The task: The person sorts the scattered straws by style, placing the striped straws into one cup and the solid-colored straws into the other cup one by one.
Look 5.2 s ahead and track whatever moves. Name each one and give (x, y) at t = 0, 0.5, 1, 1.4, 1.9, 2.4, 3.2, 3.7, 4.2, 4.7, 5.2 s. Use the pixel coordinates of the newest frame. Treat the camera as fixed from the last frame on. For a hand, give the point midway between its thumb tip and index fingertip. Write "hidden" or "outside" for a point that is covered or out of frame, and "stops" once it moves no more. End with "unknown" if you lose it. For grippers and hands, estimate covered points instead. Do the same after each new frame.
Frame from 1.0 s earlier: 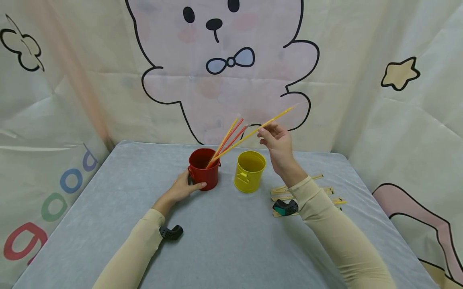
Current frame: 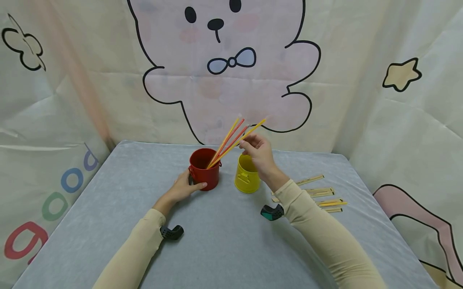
right hand: (244, 140) (240, 143) (235, 147) (233, 149) (237, 147) (245, 146) (257, 158) (272, 164) (287, 177) (299, 197) (311, 208)

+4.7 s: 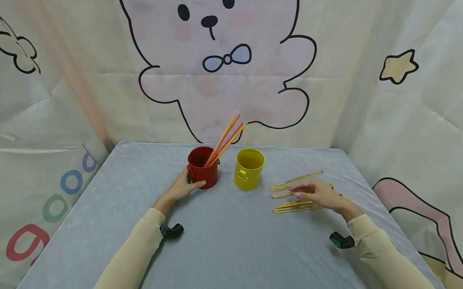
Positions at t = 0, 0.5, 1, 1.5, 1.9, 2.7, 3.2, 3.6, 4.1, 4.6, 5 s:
yellow plastic straw: (308, 203) (308, 203) (311, 202) (312, 203) (313, 203) (305, 184) (294, 177) (284, 166) (275, 155) (270, 144) (269, 136)
right hand: (297, 193) (309, 203) (309, 204) (307, 207) (310, 206) (299, 182) (292, 169) (288, 161) (281, 149) (281, 134) (281, 127)

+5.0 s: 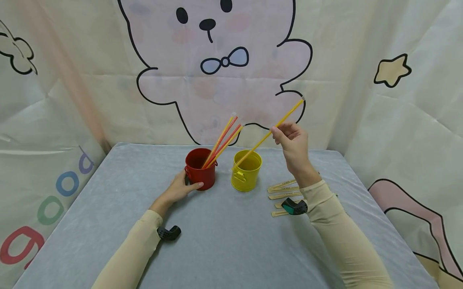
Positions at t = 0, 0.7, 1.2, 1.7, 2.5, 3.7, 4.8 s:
yellow plastic straw: (266, 136) (256, 133) (245, 135) (236, 141) (229, 144) (223, 148) (223, 148)
right hand: (278, 129) (268, 126) (257, 129) (245, 136) (233, 143) (221, 153) (237, 151)

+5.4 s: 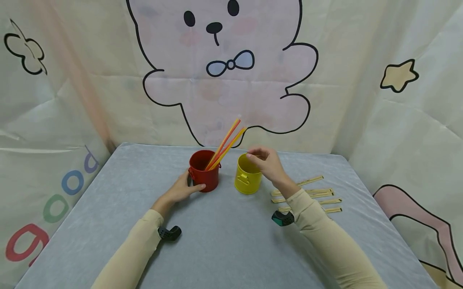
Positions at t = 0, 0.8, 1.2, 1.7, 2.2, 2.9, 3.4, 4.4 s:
left hand: (204, 175) (195, 174) (189, 171) (182, 164) (184, 159) (205, 161) (224, 170) (242, 176)
right hand: (251, 155) (266, 158) (271, 162) (278, 165) (285, 169) (290, 168) (292, 172) (299, 182)

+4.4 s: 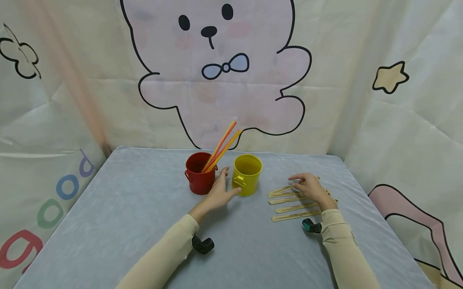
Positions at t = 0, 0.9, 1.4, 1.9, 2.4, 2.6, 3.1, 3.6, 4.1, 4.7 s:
tan paper-wrapped straw: (292, 186) (294, 186) (294, 187) (295, 187) (302, 174) (306, 171) (311, 153) (311, 151) (297, 148) (275, 157)
right hand: (295, 182) (296, 187) (297, 187) (298, 190) (302, 176) (302, 169) (309, 157) (309, 154) (295, 152) (273, 165)

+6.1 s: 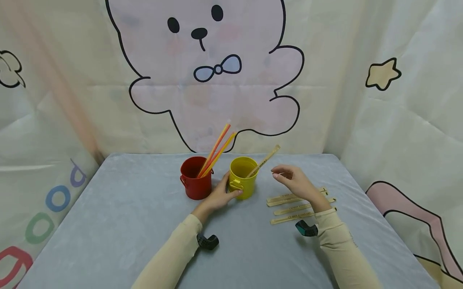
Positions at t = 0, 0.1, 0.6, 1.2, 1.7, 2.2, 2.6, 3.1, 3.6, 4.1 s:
tan paper-wrapped straw: (294, 196) (294, 196) (294, 196) (294, 196) (294, 196) (292, 195) (293, 195) (295, 194) (295, 187) (296, 181)
right hand: (276, 174) (280, 175) (294, 179) (298, 187) (297, 193) (296, 194) (296, 195) (296, 196) (298, 187) (295, 180)

